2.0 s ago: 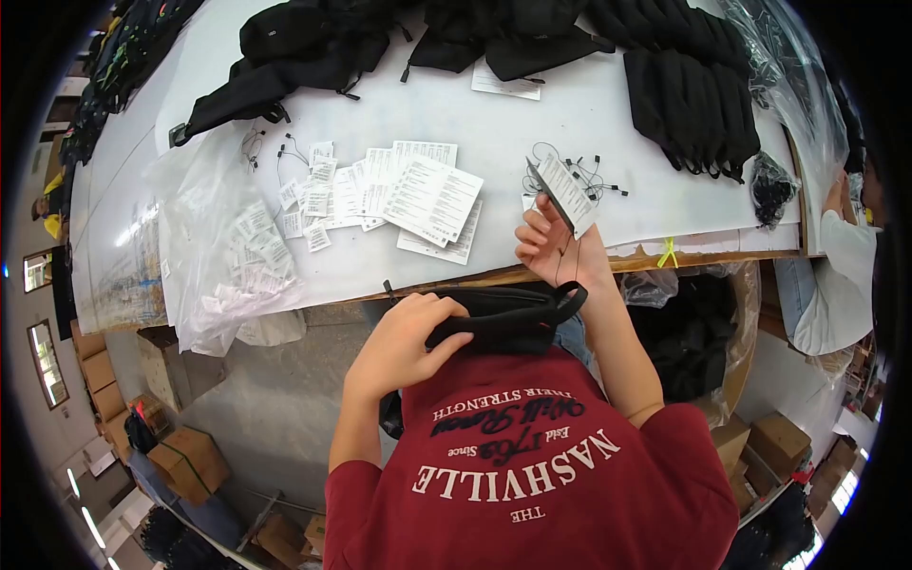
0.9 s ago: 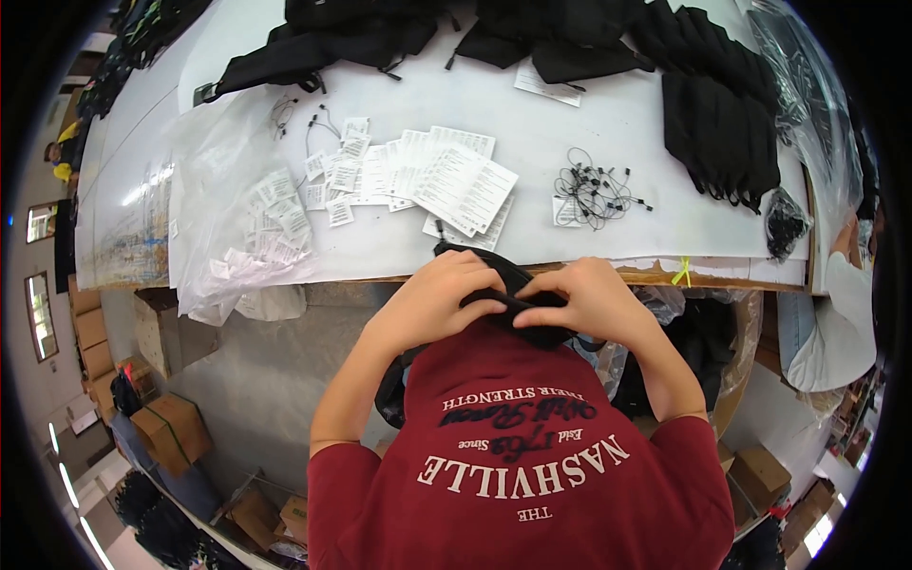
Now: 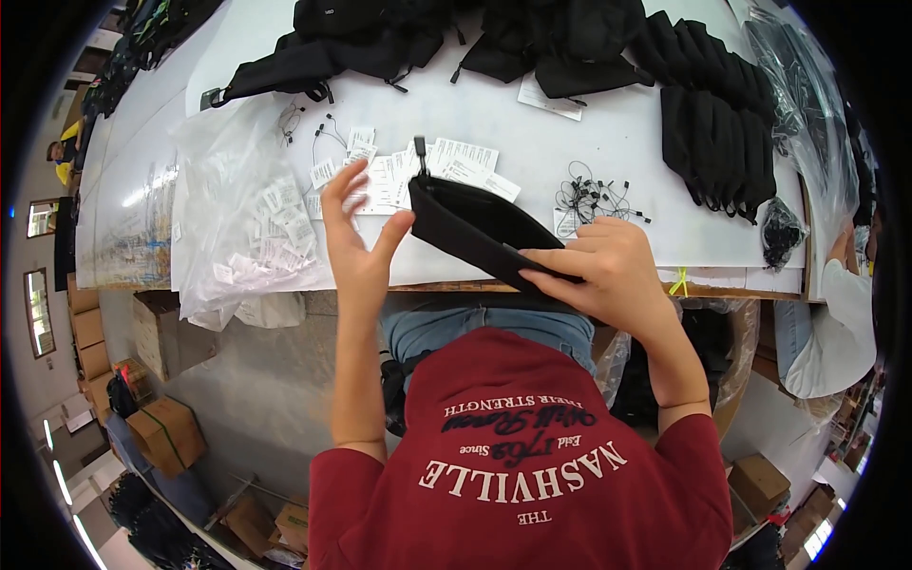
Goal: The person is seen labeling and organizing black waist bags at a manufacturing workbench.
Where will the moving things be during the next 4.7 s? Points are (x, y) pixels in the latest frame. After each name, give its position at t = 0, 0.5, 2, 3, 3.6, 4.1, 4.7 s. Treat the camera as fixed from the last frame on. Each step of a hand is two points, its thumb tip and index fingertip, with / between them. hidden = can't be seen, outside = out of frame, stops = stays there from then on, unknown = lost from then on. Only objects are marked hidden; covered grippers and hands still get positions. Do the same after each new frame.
black zippered pouch: (484, 235) (458, 211) (434, 206) (421, 214) (420, 216) (421, 216) (473, 210)
left hand: (417, 214)/(358, 162) (439, 221)/(443, 192) (411, 186)/(441, 175) (403, 192)/(425, 179) (401, 195)/(424, 182) (400, 196)/(419, 182) (421, 201)/(455, 189)
right hand: (535, 275)/(534, 259) (552, 243)/(533, 251) (514, 288)/(519, 256) (502, 306)/(501, 279) (499, 307)/(501, 281) (499, 309)/(499, 279) (512, 286)/(493, 260)

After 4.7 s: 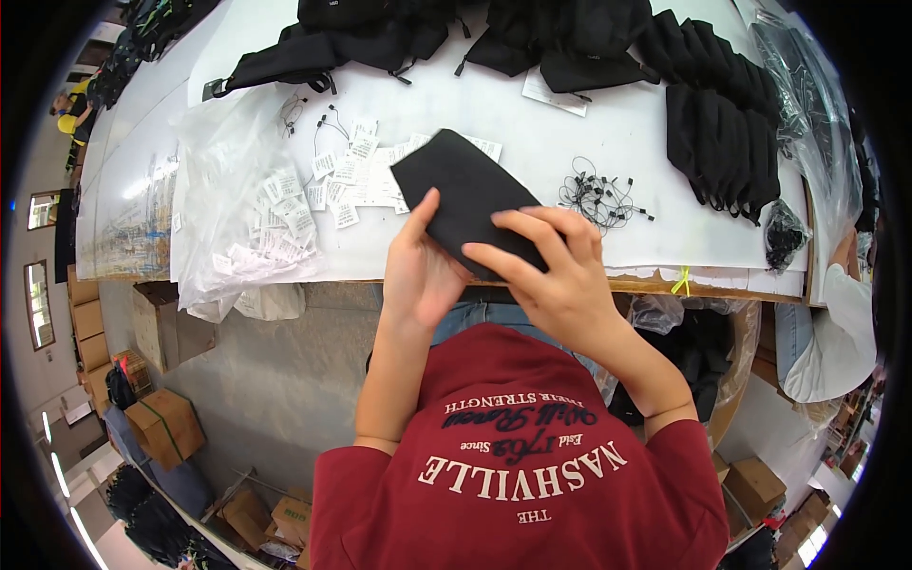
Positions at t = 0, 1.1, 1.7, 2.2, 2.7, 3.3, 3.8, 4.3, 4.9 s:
black zippered pouch: (473, 202) (589, 248) (810, 184) (778, 171) stops
folded black and white hang tag: (493, 191) (493, 191) (493, 191) (479, 184) (476, 164) (465, 194) (460, 196) (499, 222) (526, 245)
black tag string: hidden hidden hidden hidden (605, 196) (640, 181) (684, 218) (675, 209) (593, 253)
left hand: (421, 194)/(456, 181) (495, 235)/(498, 220) (428, 191)/(387, 158) (431, 190)/(413, 170) (422, 188)/(410, 179) (418, 221)/(419, 190) (450, 210)/(446, 189) (486, 227)/(486, 208) (528, 248)/(520, 238)
right hand: (511, 281)/(493, 254) (619, 251)/(612, 220) (793, 208)/(809, 205) (767, 197)/(785, 186) (606, 197)/(614, 192) (659, 177)/(665, 175) (726, 222)/(736, 219) (675, 210)/(678, 200) (587, 254)/(591, 248)

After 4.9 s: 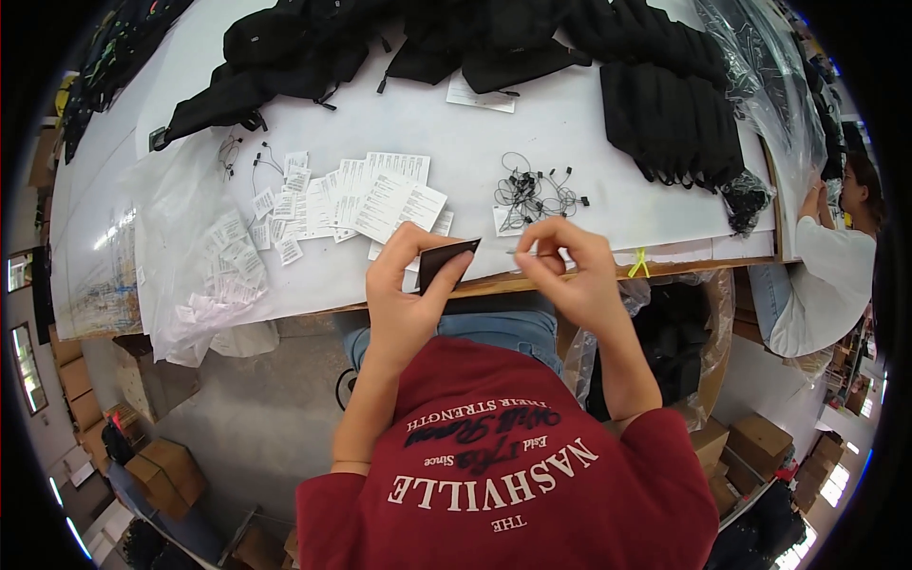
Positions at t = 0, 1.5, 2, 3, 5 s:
black zippered pouch: hidden (329, 44) (335, 41) (420, 157) (421, 187)
folded black and white hang tag: (445, 265) (443, 290) (481, 266) (453, 244) (461, 262)
black tag string: (533, 255) (461, 258) (496, 238) (467, 212) (468, 248)
left hand: (463, 260)/(454, 252) (448, 253)/(446, 249) (377, 29)/(354, 22) (443, 228)/(452, 214) (465, 264)/(457, 269)
right hand: (527, 256)/(531, 250) (464, 271)/(465, 273) (496, 253)/(493, 254) (469, 230)/(468, 220) (476, 249)/(468, 233)

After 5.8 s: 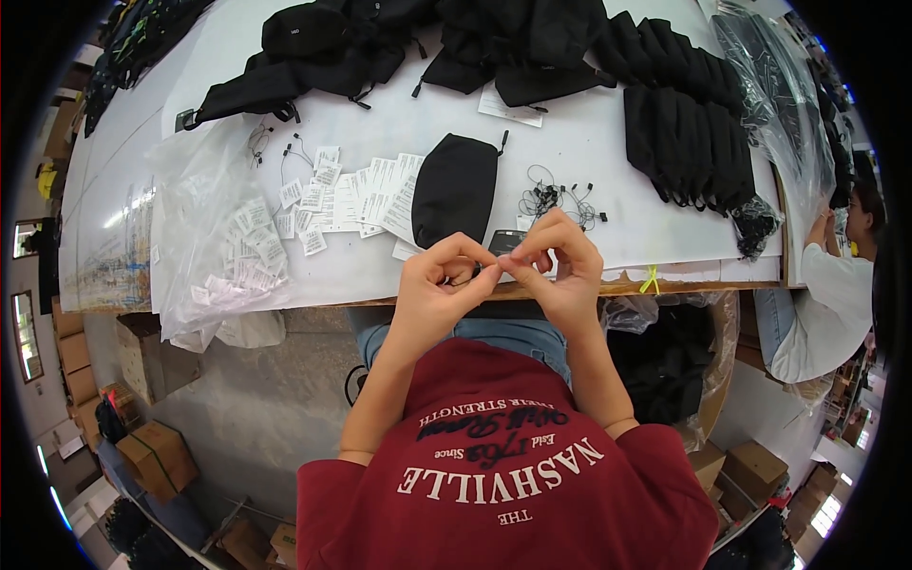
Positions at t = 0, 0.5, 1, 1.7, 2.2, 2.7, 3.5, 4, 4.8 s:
black zippered pouch: (455, 192) (456, 193) (493, 205) (498, 244) (490, 271) (463, 225) (384, 230) (465, 287) (468, 307)
folded black and white hang tag: (510, 244) (518, 264) (543, 304) hidden hidden (489, 288) (601, 195) (572, 188) hidden
black tag string: (500, 262) (529, 232) hidden hidden hidden hidden (512, 194) (558, 253) hidden
left hand: (494, 270)/(489, 272) (504, 283)/(498, 282) (523, 301)/(525, 293) (467, 273)/(479, 259) (464, 288)/(479, 271) (443, 248)/(435, 237) (360, 253)/(349, 245) (445, 300)/(438, 289) (451, 318)/(449, 307)
right hand: (502, 262)/(517, 256) (526, 208)/(520, 211) (517, 220)/(512, 229) (539, 279)/(556, 274) (530, 282)/(540, 266) (506, 265)/(517, 215) (595, 206)/(595, 202) (587, 192)/(559, 204) (487, 325)/(492, 310)

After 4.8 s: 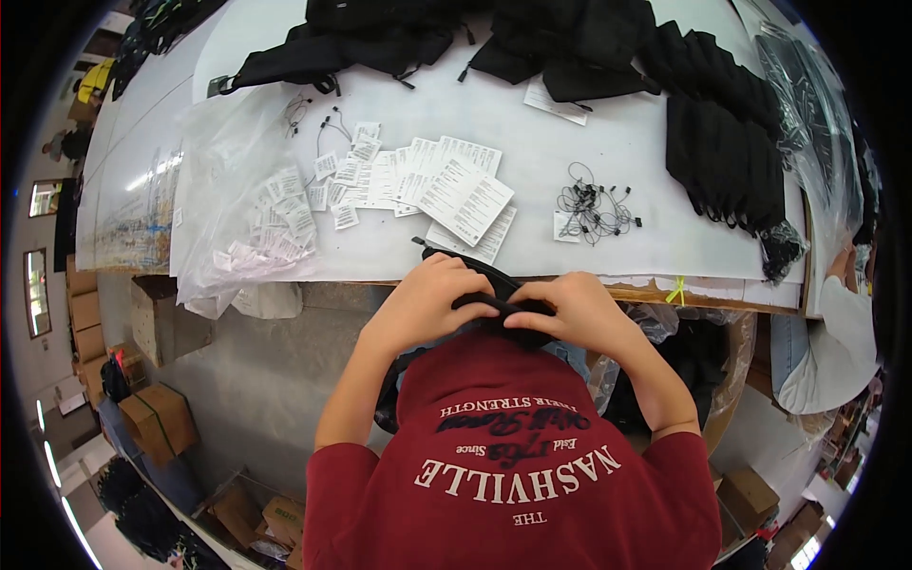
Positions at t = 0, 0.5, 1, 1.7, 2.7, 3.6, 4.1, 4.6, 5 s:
black zippered pouch: (499, 296) (483, 299) (488, 234) (494, 243) (447, 200) (565, 266) (809, 184) (771, 187) (782, 186)
left hand: (479, 306)/(478, 295) (349, 220)/(336, 208) (458, 213)/(428, 179) (484, 236)/(483, 211) (415, 184)/(422, 166) (449, 245)/(454, 224) (378, 204)/(381, 182) (400, 196)/(389, 169) (440, 217)/(401, 176)
right hand: (515, 317)/(521, 302) (522, 319)/(525, 307) (534, 271)/(535, 256) (560, 228)/(538, 213) (519, 300)/(516, 252) (611, 268)/(599, 235) (803, 212)/(815, 206) (767, 214)/(775, 188) (735, 196)/(741, 180)

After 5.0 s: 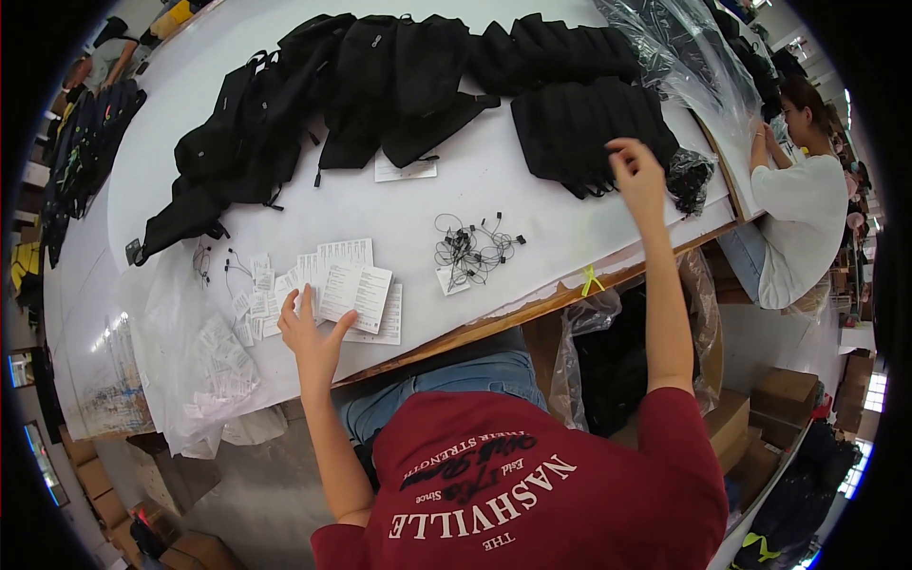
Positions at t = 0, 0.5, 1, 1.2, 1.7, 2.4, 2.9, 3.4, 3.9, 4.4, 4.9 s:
black zippered pouch: hidden hidden hidden hidden hidden (240, 187) (240, 187) (240, 187) (266, 169) (297, 235) (333, 251)
folded black and white hang tag: (355, 296) (349, 297) (339, 314) (338, 323) (336, 322) (364, 327) (391, 363) (380, 323) (416, 312) (399, 294) (420, 305)
black tag string: hidden (462, 236) (459, 223) (480, 211) (440, 196) (379, 280) (397, 320) (388, 286) (421, 273) (400, 252) (409, 274)
left hand: (348, 314)/(304, 290) (346, 316)/(318, 299) (341, 336)/(327, 323) (328, 339)/(307, 312) (362, 326)/(334, 298) (373, 326)/(367, 315) (373, 337)/(387, 328) (346, 255)/(348, 260) (264, 145)/(257, 156) (358, 250)/(358, 233) (390, 281)/(390, 271)
right hand: (614, 161)/(613, 141) (464, 226)/(471, 223) (462, 208)/(469, 205) (486, 171)/(491, 164) (454, 159)/(453, 130) (386, 289)/(382, 262) (401, 323)/(402, 314) (400, 297)/(404, 304) (420, 272)/(419, 285) (403, 263)/(399, 267) (406, 284)/(406, 276)

